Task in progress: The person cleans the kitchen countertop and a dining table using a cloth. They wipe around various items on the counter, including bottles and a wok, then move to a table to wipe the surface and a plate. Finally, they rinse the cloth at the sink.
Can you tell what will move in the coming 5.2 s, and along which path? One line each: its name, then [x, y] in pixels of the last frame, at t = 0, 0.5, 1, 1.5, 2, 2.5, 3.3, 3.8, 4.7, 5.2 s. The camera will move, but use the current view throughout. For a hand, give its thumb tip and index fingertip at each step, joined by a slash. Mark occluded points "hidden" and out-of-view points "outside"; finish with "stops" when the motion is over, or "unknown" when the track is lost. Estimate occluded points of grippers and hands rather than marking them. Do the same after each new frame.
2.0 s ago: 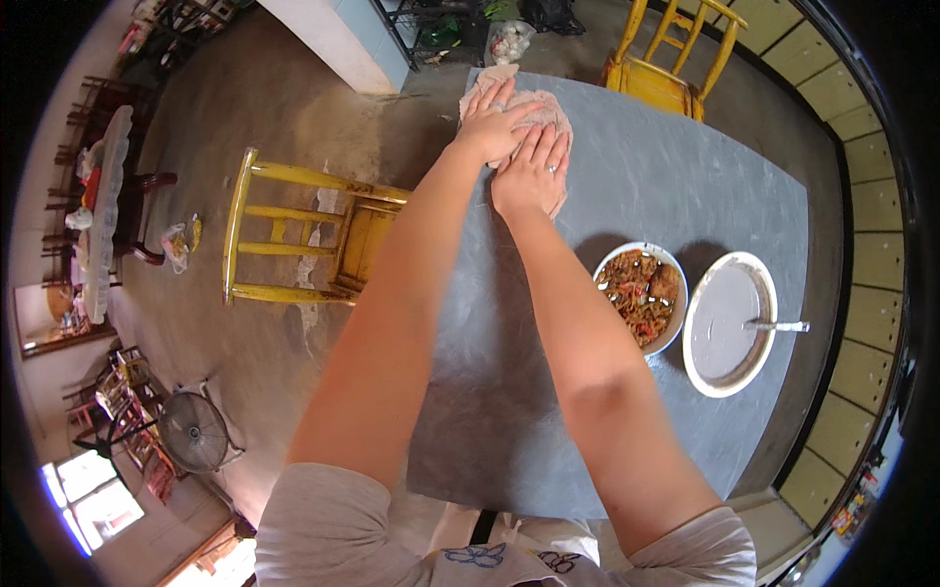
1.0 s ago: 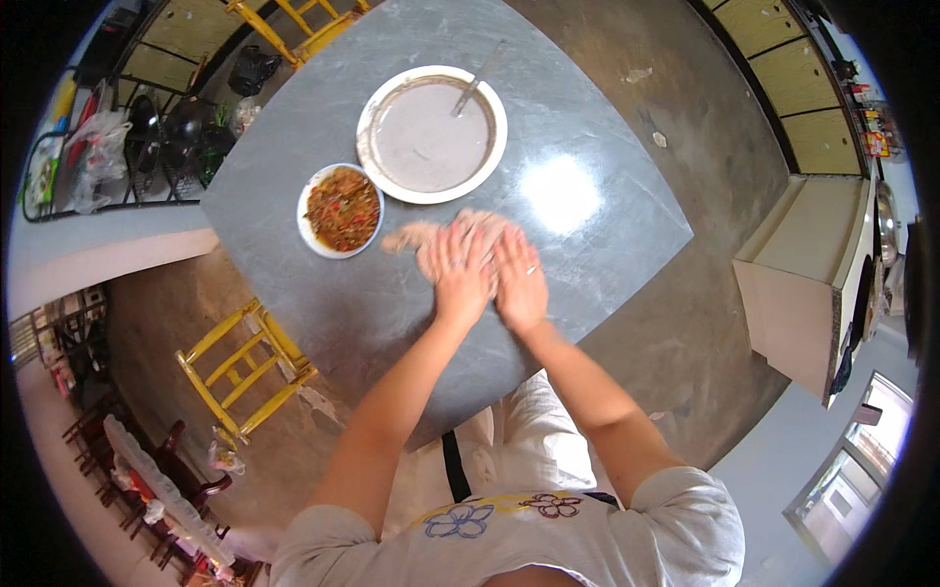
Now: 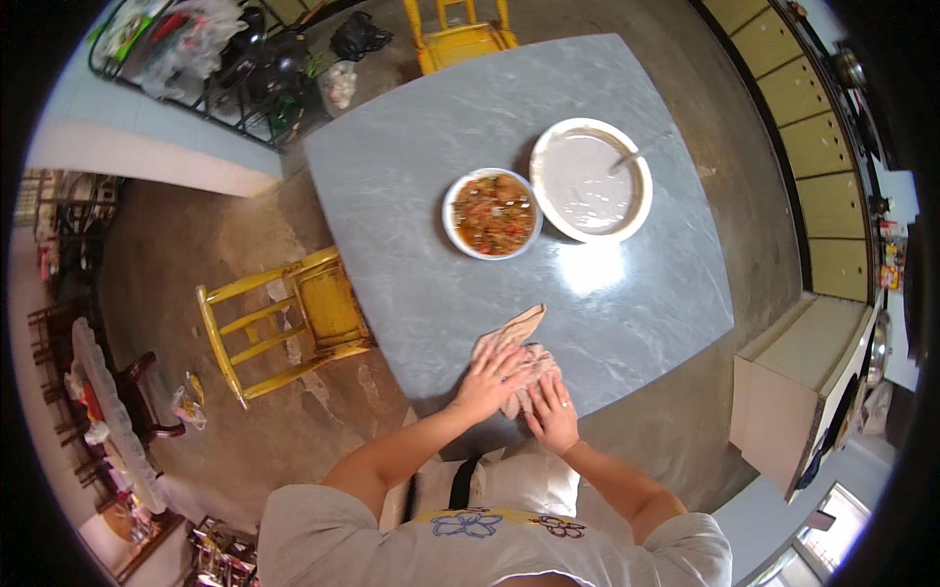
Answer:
pinkish-beige cleaning cloth: [514, 357] [393, 149] [426, 371] [601, 333] [652, 255] [646, 191] [584, 123] [538, 118] [355, 183] [398, 156]
left hand: [515, 384]/[530, 361] [394, 167]/[394, 144] [428, 386]/[424, 364] [606, 352]/[602, 322] [666, 266]/[657, 239] [658, 191]/[639, 174] [590, 109]/[569, 123] [539, 106]/[527, 130] [364, 159]/[339, 183] [412, 138]/[389, 154]
right hand: [528, 410]/[533, 383] [401, 195]/[405, 166] [442, 412]/[443, 386] [618, 364]/[623, 340] [678, 279]/[676, 256] [675, 190]/[663, 177] [600, 100]/[586, 104] [542, 90]/[530, 100] [366, 149]/[353, 161] [420, 126]/[404, 133]

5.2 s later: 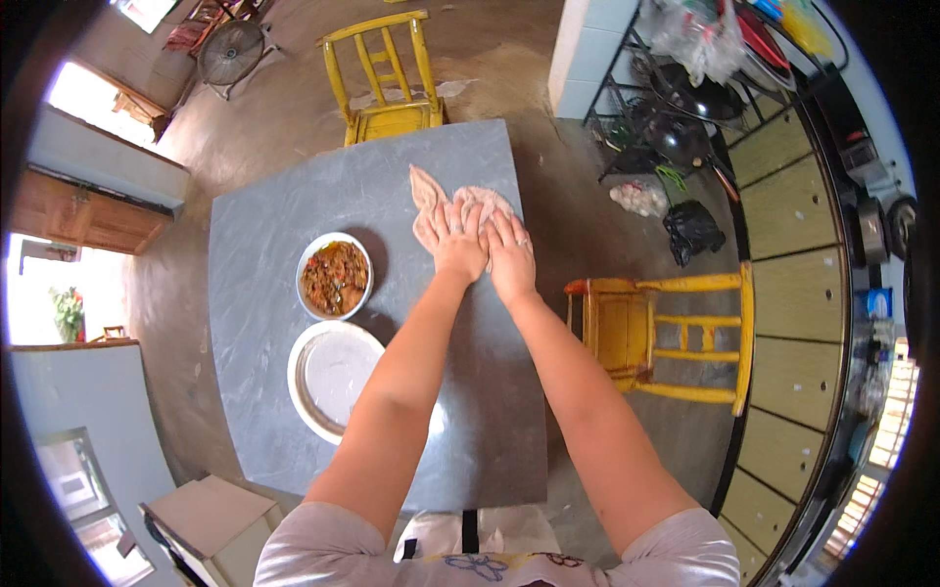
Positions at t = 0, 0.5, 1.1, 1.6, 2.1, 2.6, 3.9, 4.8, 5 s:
pinkish-beige cleaning cloth: [464, 213] [511, 450] [720, 563] outside outside [783, 568] stops
left hand: [484, 233]/[476, 206] [512, 460]/[511, 442] [723, 555]/[727, 549] outside outside/[787, 586] [796, 559]/[794, 559] [793, 563]/[792, 560] [781, 568]/[786, 564] [783, 565]/[785, 559]
right hand: [491, 243]/[490, 225] [513, 470]/[514, 457] [715, 576]/[721, 578] outside outside [778, 572]/[777, 568] [789, 560]/[786, 555] [774, 566]/[783, 556] [783, 566]/[784, 560]

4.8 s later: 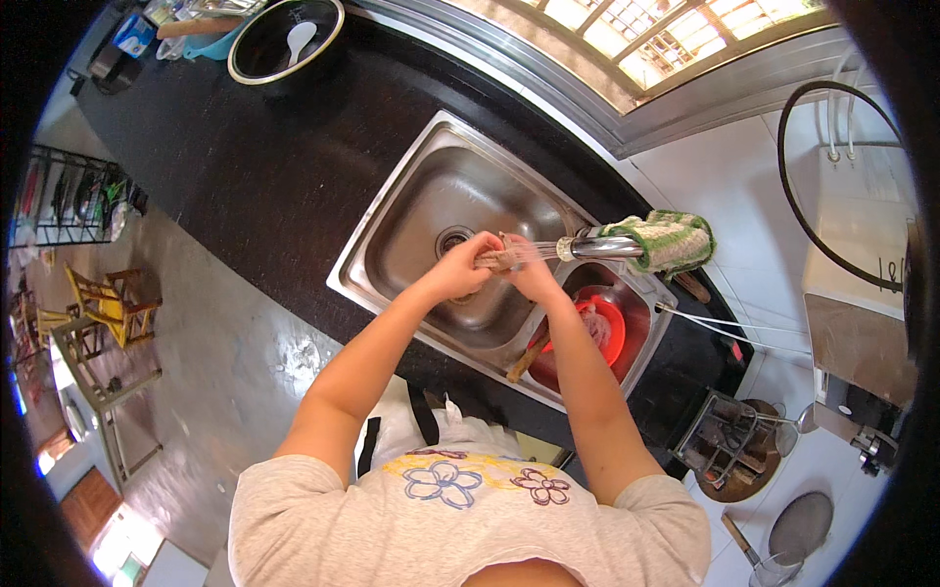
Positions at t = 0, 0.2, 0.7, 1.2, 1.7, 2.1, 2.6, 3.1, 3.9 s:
pinkish-beige cleaning cloth: [496, 260] [488, 255] [482, 245] [497, 290] [499, 272] [480, 249] [488, 278] [496, 274] [487, 281]
left hand: [489, 271]/[500, 251] [467, 267]/[461, 251] [482, 225]/[499, 241] [500, 249]/[514, 261] [490, 293]/[478, 278] [467, 220]/[482, 224] [487, 239]/[499, 248] [498, 287]/[494, 257] [483, 233]/[500, 240]
right hand: [496, 276]/[499, 238] [512, 258]/[507, 243] [482, 242]/[490, 254] [512, 219]/[512, 232] [518, 250]/[507, 246] [485, 247]/[487, 242] [486, 227]/[497, 243] [493, 257]/[500, 254] [489, 216]/[498, 242]

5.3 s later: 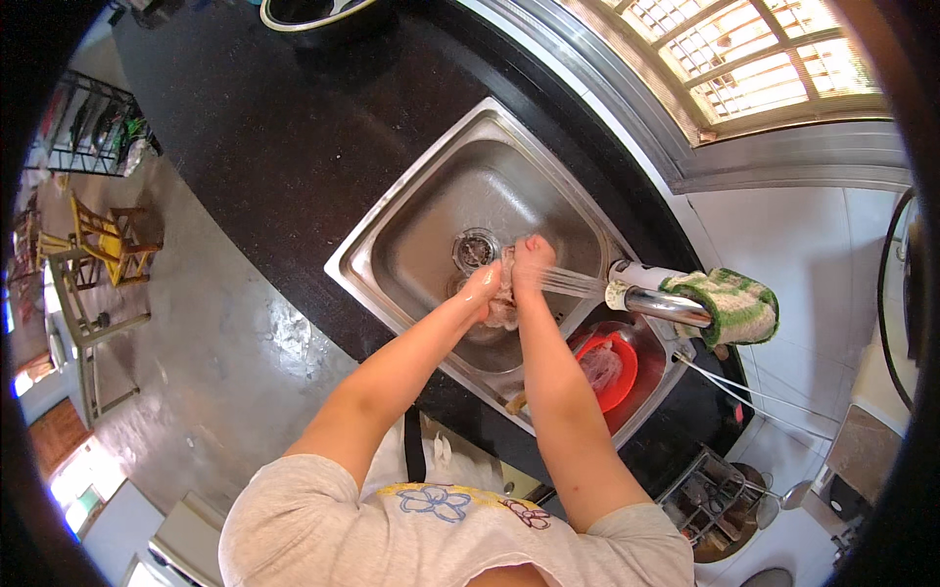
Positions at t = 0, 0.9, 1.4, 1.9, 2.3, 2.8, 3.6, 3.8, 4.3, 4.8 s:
pinkish-beige cleaning cloth: [502, 291] [517, 272] [504, 306] [494, 281] [501, 274] [507, 274] [503, 300] [498, 292] [541, 262] [520, 290]
left hand: [502, 254]/[515, 264] [479, 284]/[488, 262] [507, 250]/[523, 262] [498, 257]/[504, 249] [491, 291]/[498, 265] [493, 244]/[494, 247] [516, 268]/[521, 289] [502, 265]/[503, 269] [525, 273]/[531, 248] [506, 239]/[535, 274]
right hand: [512, 244]/[516, 257] [547, 271]/[553, 256] [512, 238]/[518, 256] [515, 257]/[522, 252] [494, 298]/[504, 250] [534, 270]/[548, 246] [537, 245]/[537, 256] [551, 261]/[557, 255] [561, 261]/[559, 244] [525, 314]/[536, 299]

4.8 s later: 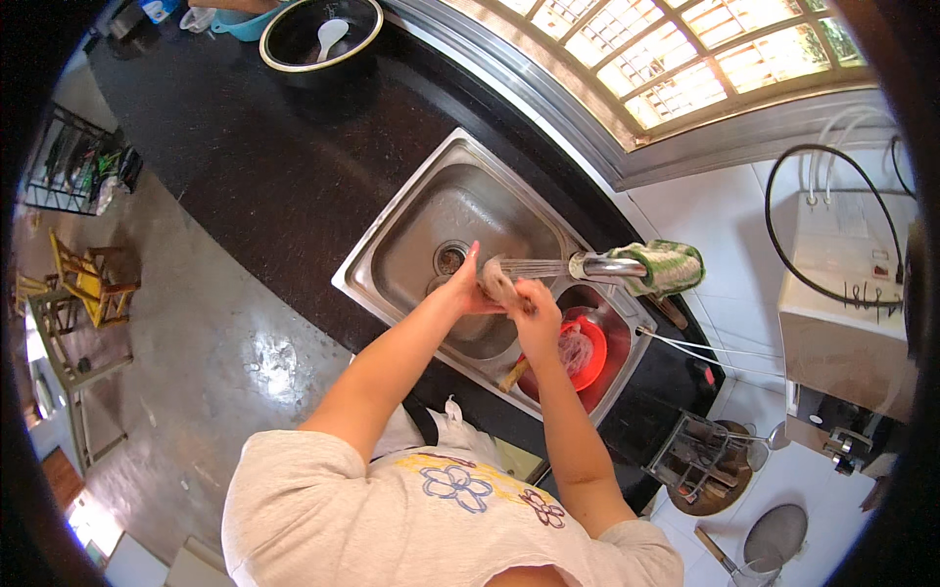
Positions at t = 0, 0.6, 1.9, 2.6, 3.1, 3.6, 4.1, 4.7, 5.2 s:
pinkish-beige cleaning cloth: [499, 285] [498, 268] [476, 282] [485, 265] [505, 286] [496, 269] [510, 282] [494, 280] [512, 284]
left hand: [482, 244]/[509, 272] [485, 241]/[504, 257] [463, 244]/[485, 249] [460, 253]/[464, 256] [482, 249]/[497, 261] [497, 265]/[521, 260] [530, 291]/[527, 290] [506, 286]/[491, 280] [509, 275]/[528, 283]
right hand: [507, 301]/[515, 288] [516, 240]/[512, 237] [466, 234]/[477, 244] [500, 241]/[512, 236] [525, 294]/[524, 269] [536, 248]/[496, 233] [497, 251]/[500, 243] [476, 257]/[490, 253] [532, 249]/[521, 244]

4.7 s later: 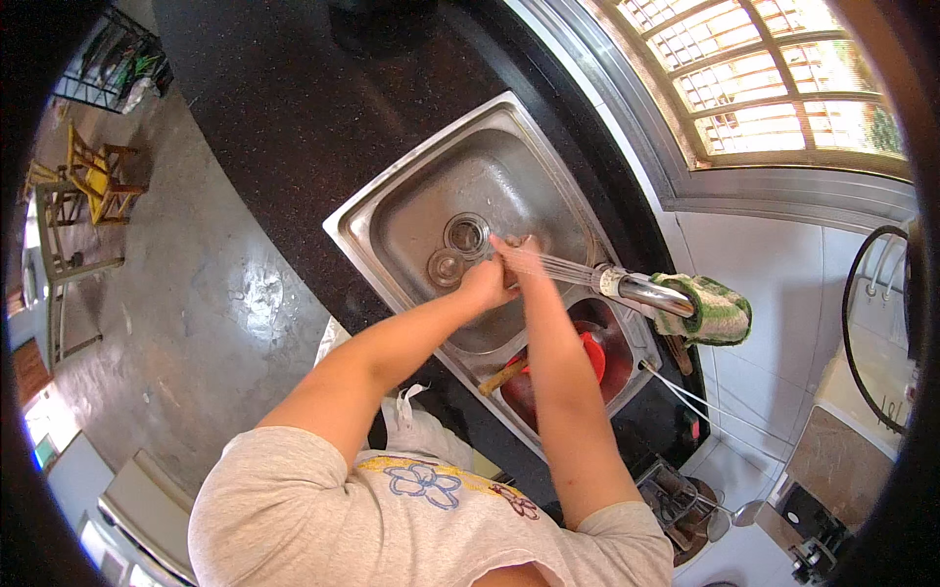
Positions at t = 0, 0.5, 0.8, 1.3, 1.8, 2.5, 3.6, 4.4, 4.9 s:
pinkish-beige cleaning cloth: [508, 270] [528, 281] [527, 285] [509, 276] [530, 287] [480, 299] [472, 257] [461, 167] [456, 84]
left hand: [520, 281]/[504, 270] [528, 271]/[546, 286] [542, 321]/[534, 316] [529, 292]/[511, 294] [530, 266]/[548, 290] [497, 313]/[483, 317] [457, 277]/[443, 235] [441, 128]/[457, 136] [462, 21]/[466, 35]
right hand: [496, 240]/[512, 241] [561, 250]/[551, 241] [528, 245]/[531, 257] [510, 231]/[512, 241] [578, 250]/[554, 234] [492, 244]/[485, 254] [545, 270]/[529, 262] [469, 227]/[516, 210] [472, 111]/[491, 115]

